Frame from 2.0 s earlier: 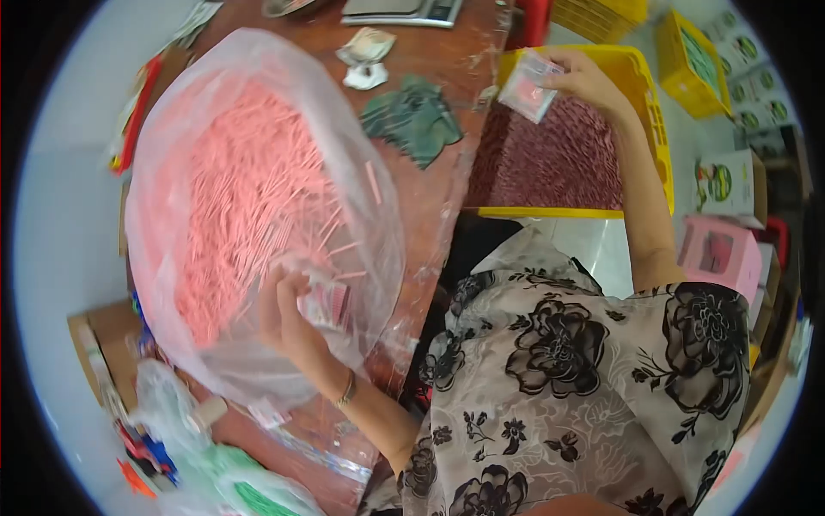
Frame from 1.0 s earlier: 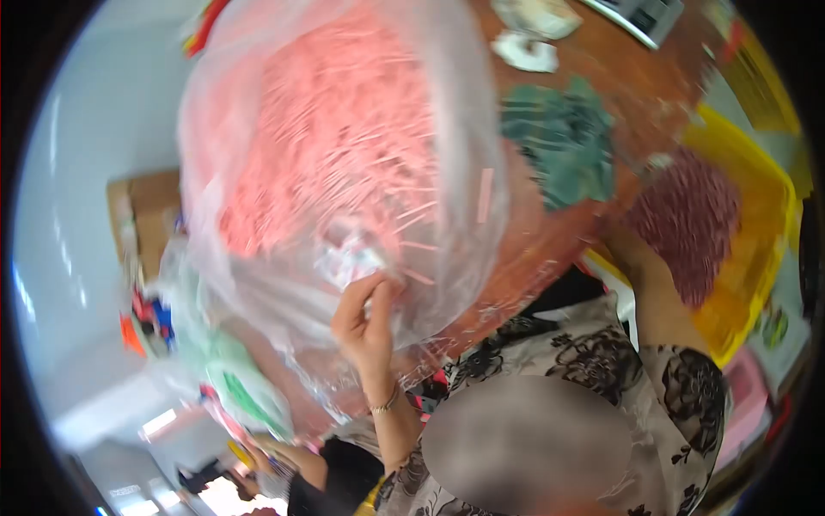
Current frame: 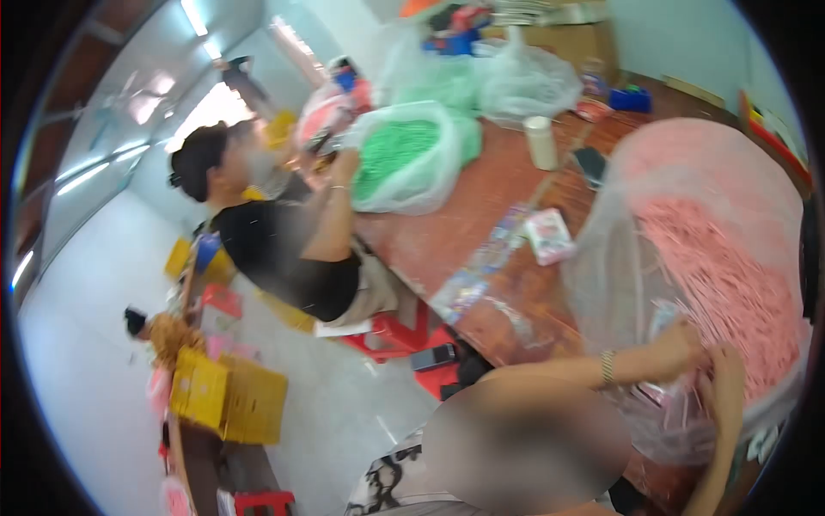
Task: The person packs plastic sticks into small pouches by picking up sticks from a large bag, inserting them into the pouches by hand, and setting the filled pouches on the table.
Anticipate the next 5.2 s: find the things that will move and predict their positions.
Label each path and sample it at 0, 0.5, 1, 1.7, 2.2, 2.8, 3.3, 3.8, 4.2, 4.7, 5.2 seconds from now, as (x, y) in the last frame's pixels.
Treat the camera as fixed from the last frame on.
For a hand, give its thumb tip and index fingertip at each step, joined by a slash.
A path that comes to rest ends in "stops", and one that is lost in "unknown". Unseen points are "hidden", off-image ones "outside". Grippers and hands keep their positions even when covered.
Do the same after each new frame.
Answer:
left hand: (686, 366)/(688, 360) (693, 359)/(696, 355) (689, 367)/(687, 364) (687, 367)/(684, 363) (718, 361)/(728, 318) (742, 366)/(741, 310) (750, 367)/(744, 361) (740, 384)/(749, 367) (740, 369)/(744, 360) (731, 364)/(736, 357) (730, 354)/(727, 353)
right hand: (704, 369)/(710, 356) (713, 344)/(717, 338) (727, 327)/(737, 307) (732, 307)/(738, 293) (741, 347)/(749, 337) (740, 347)/(743, 337) (737, 344)/(733, 341) (734, 352)/(732, 344) (726, 353)/(725, 344) (720, 366)/(718, 368) (723, 364)/(718, 366)

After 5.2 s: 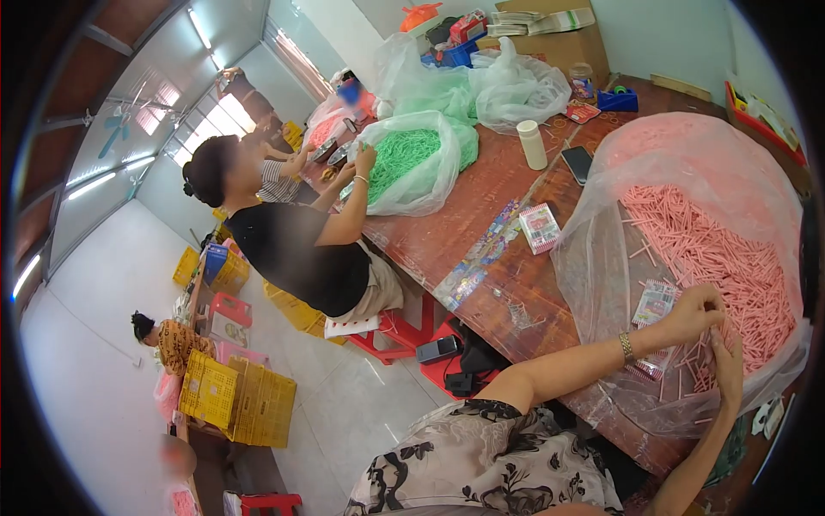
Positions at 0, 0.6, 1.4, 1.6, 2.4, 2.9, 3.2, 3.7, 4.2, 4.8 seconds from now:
small printed pouch with striped edges: (655, 303) hidden hidden hidden (659, 309) (688, 310) (680, 312) (670, 334) (685, 330) (691, 330)
bunch of pink plastic sticks: (724, 328) (740, 328) (729, 329) (719, 327) (682, 301) (725, 334) (731, 342) (715, 329) (759, 328) (736, 315)
left hand: (719, 317)/(715, 316) (734, 300)/(730, 299) (709, 316)/(717, 300) (701, 311)/(710, 296) (646, 353)/(656, 346) (684, 311)/(686, 299) (686, 315)/(690, 314) (686, 324)/(685, 331) (684, 331)/(692, 323) (687, 329)/(691, 322)
right hand: (715, 330)/(710, 333) (733, 315)/(724, 312) (722, 315)/(712, 336) (710, 313)/(702, 335) (675, 301)/(685, 309) (709, 319)/(706, 316) (718, 321)/(711, 322) (701, 318)/(704, 330) (761, 296)/(735, 286) (739, 299)/(720, 293)

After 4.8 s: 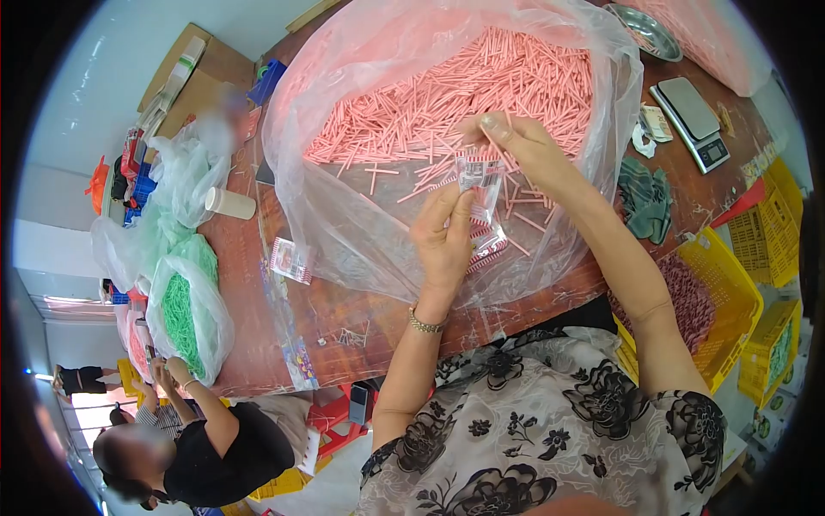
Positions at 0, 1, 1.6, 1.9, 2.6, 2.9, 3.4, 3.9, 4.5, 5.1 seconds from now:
small printed pouch with striped edges: (480, 184) (537, 170) (505, 251) (483, 270) (507, 238) (545, 228) (570, 224) (695, 244) (610, 281) hidden
bunch of pink plastic sticks: (503, 129) hidden hidden hidden hidden hidden (569, 228) (698, 245) (610, 282) hidden
left hand: (469, 197)/(467, 186) (530, 215)/(505, 226) (508, 274)/(492, 272) (490, 293)/(477, 287) (509, 270)/(500, 258) (528, 270)/(517, 258) (565, 270)/(552, 255) (597, 293)/(591, 292) (601, 389)/(595, 385) (568, 379)/(560, 376)
right hand: (486, 116)/(464, 132) (572, 142)/(563, 124) (542, 133)/(531, 117) (528, 115)/(525, 99) (535, 121)/(525, 104) (563, 186)/(543, 163) (590, 196)/(580, 182) (715, 241)/(712, 233) (620, 277)/(620, 271) (579, 283)/(581, 281)

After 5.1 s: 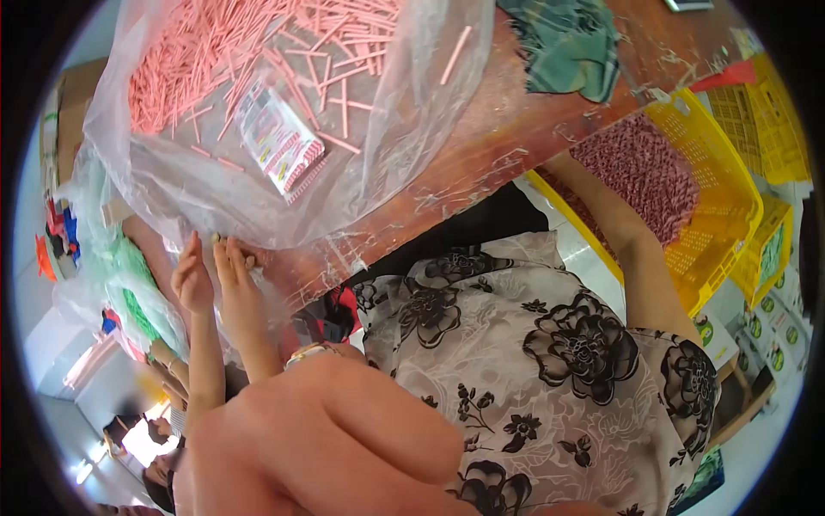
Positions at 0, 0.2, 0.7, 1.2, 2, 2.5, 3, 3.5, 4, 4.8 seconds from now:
handful of peanuts: hidden (221, 264) (221, 264) (221, 264) (206, 298) (199, 314) stops
left hand: (383, 482)/(361, 480) outside (398, 324)/(387, 312) (294, 274)/(275, 270) (215, 271)/(210, 271) (190, 291)/(184, 288) (165, 277)/(158, 270) (211, 127)/(189, 115) (219, 125)/(204, 112) (176, 56)/(140, 52)
right hand: (525, 147)/(528, 144) (526, 145)/(530, 143) (572, 105)/(576, 110) (642, 155)/(637, 162) (363, 205)/(373, 177) (360, 168)/(375, 154) (329, 91)/(352, 84) (230, 29)/(242, 8) (207, 8)/(201, 3) (207, 15)/(199, 5)

